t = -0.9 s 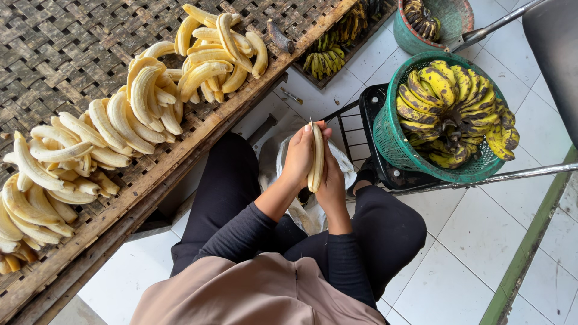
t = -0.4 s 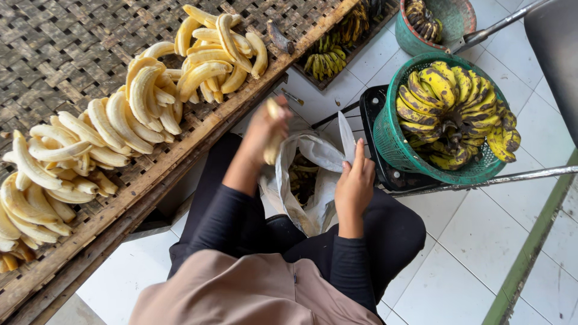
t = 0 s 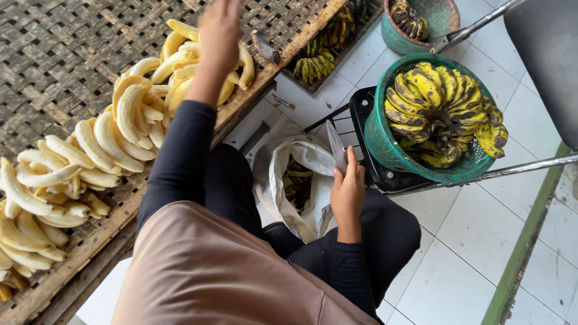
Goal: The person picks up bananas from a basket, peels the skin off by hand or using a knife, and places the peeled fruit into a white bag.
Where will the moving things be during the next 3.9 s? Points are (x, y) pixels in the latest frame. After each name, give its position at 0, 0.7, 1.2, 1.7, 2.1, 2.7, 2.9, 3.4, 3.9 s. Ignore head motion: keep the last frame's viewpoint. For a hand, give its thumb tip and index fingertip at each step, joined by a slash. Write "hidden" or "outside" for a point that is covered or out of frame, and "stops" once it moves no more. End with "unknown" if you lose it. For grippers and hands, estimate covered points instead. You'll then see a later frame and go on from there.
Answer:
kitchen knife: (338, 150) (342, 147) (318, 161) (316, 164) (317, 172) (318, 179) (320, 178) (325, 157) (339, 159)
small dark-skinned banana: (265, 48) (289, 40) (319, 153) (320, 157) (322, 161) (276, 137) (290, 148) (300, 158) (307, 165)
left hand: (236, 25)/(241, 6) (292, 56)/(284, 32) (316, 162)/(318, 140) (314, 166)/(315, 144) (316, 173)/(321, 157) (265, 135)/(276, 122) (286, 145)/(294, 140) (298, 154)/(303, 153) (313, 165)/(314, 156)
right hand: (335, 170)/(352, 147) (338, 164)/(356, 146) (319, 172)/(339, 145) (316, 173)/(332, 150) (328, 164)/(327, 159) (327, 164)/(315, 172) (327, 163)/(316, 173) (316, 165)/(317, 162) (326, 164)/(323, 164)

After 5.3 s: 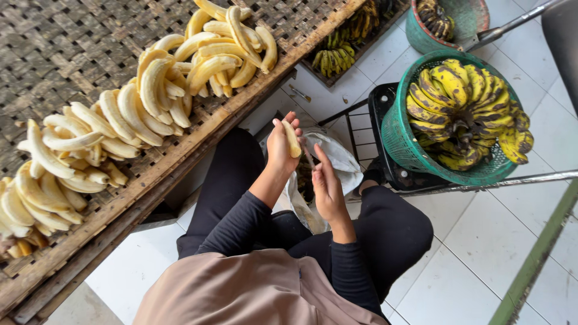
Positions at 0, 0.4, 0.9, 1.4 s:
kitchen knife: (310, 160) (295, 159) (313, 155) (312, 142)
small dark-skinned banana: (291, 138) (293, 139) (306, 149) (309, 150)
left hand: (276, 119)/(293, 115) (278, 117)/(297, 113) (294, 121)/(314, 121) (303, 130)/(321, 125)
right hand: (316, 171)/(318, 146) (302, 172)/(304, 147) (312, 167)/(315, 144) (317, 165)/(321, 141)

